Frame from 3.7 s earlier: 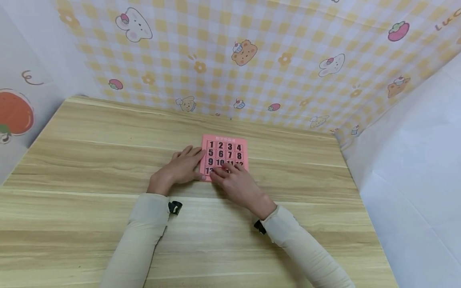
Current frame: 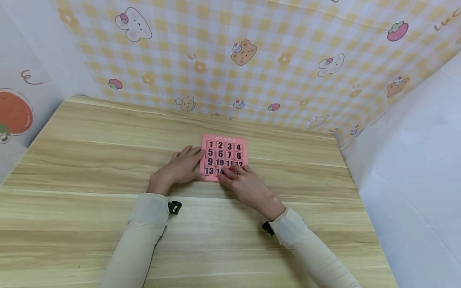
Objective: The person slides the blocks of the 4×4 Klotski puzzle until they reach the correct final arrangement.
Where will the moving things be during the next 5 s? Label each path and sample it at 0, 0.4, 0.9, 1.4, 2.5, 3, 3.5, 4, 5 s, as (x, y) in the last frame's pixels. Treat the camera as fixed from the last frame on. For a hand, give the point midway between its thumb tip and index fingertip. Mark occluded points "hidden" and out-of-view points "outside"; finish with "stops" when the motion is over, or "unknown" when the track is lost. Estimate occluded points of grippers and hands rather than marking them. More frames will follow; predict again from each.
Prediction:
pink number 15 tile: (239, 173) (239, 173) (239, 173) (239, 173) (238, 173) (234, 173) (232, 173) stops
right hand: (220, 181) (219, 180) (224, 179) (235, 180) (238, 182) (235, 182) (232, 182) stops

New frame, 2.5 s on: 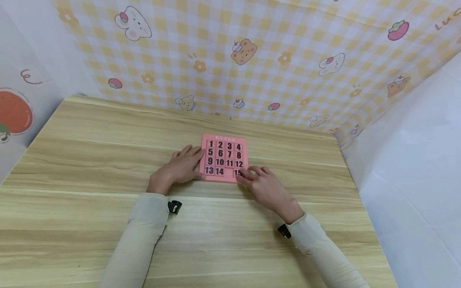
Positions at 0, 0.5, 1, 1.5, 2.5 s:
right hand: (238, 182) (234, 182) (232, 181) stops

